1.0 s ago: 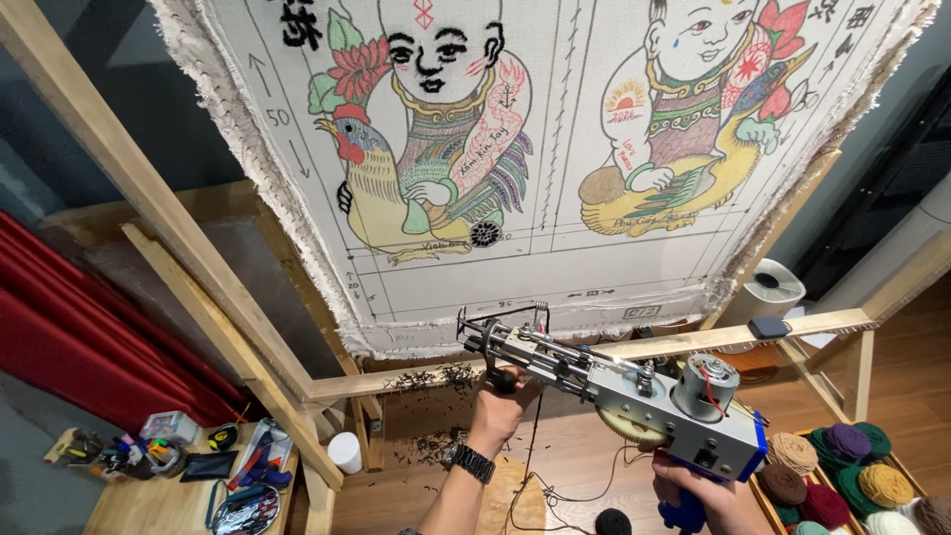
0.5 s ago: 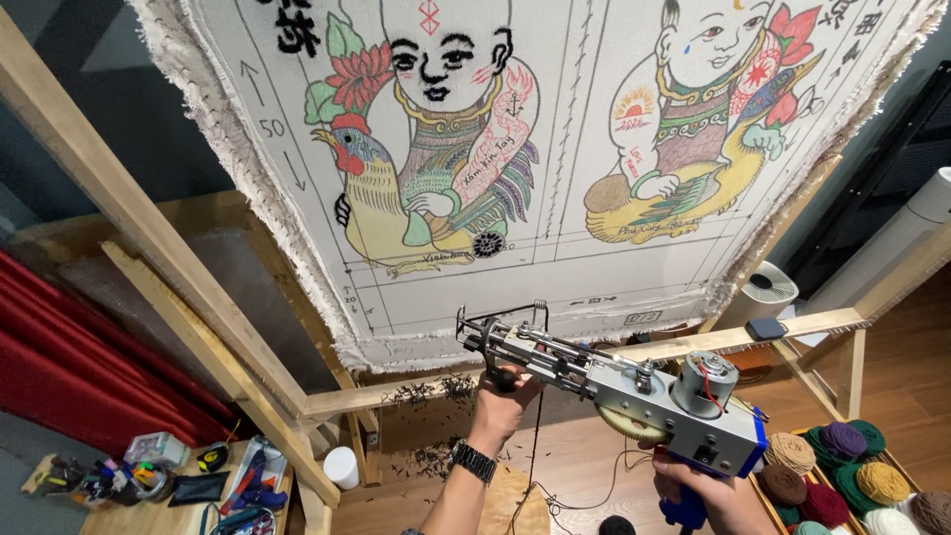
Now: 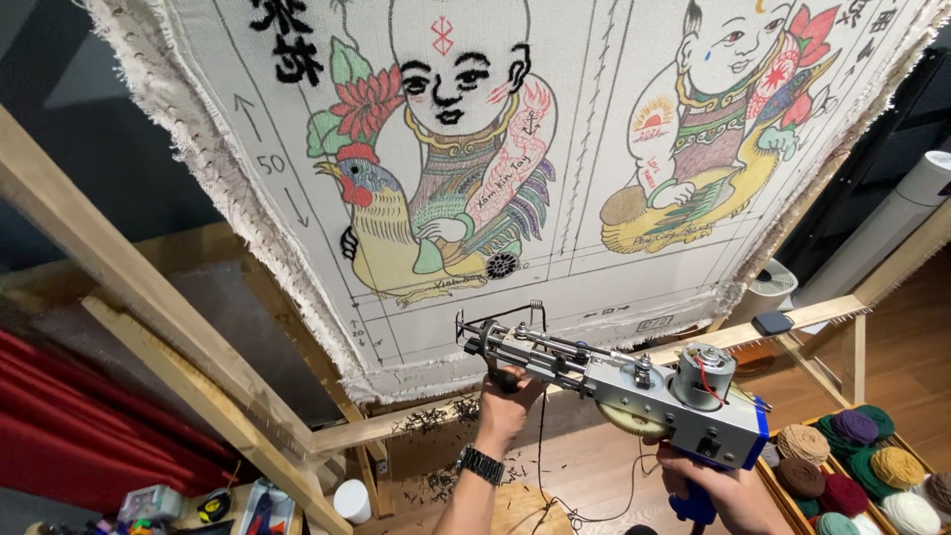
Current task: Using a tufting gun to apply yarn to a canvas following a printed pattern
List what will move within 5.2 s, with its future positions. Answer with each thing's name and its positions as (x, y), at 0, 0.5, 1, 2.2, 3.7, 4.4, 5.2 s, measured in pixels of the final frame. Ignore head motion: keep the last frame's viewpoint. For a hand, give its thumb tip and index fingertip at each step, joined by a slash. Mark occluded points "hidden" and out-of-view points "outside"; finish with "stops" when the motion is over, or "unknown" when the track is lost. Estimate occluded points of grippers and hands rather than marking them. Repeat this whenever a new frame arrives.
silver and blue tufting gun: (632, 392) (607, 388) (584, 401) (582, 398) (605, 394) stops
left hand: (536, 383)/(529, 380) (512, 365)/(512, 377) (514, 378)/(503, 390) (512, 375)/(504, 381) (522, 370)/(519, 383) stops
right hand: (663, 458)/(667, 462) (634, 447)/(644, 417) (611, 454)/(621, 412) (609, 450)/(615, 418) (640, 457)/(647, 435) (673, 434)/(662, 404) (645, 461)/(647, 433)

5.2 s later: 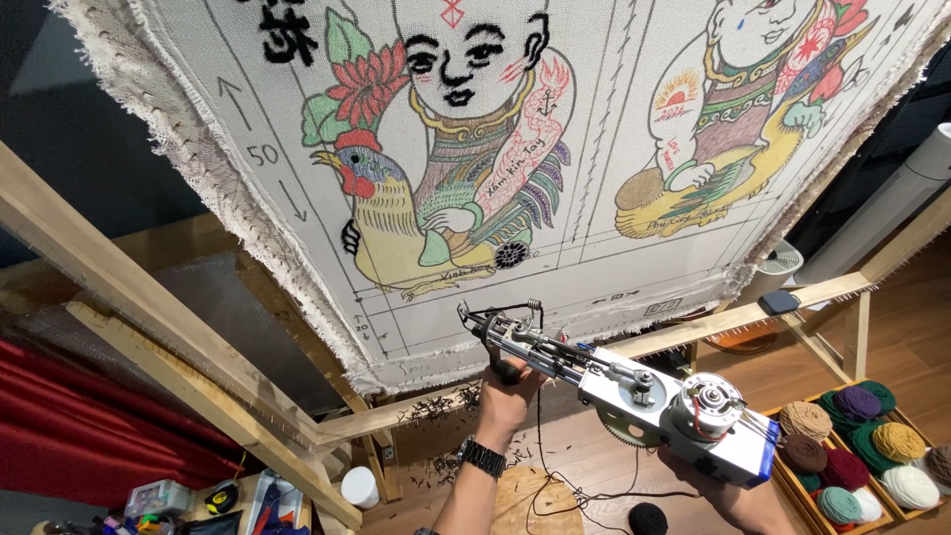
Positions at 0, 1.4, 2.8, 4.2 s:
silver and blue tufting gun: (630, 394) (630, 396) (627, 395) (620, 360)
left hand: (540, 372)/(540, 379) (542, 371)/(538, 386) (539, 372)/(532, 388) (543, 364)/(530, 357)
right hand: (673, 464)/(673, 434) (666, 457)/(670, 435) (664, 464)/(669, 433) (651, 423)/(666, 428)

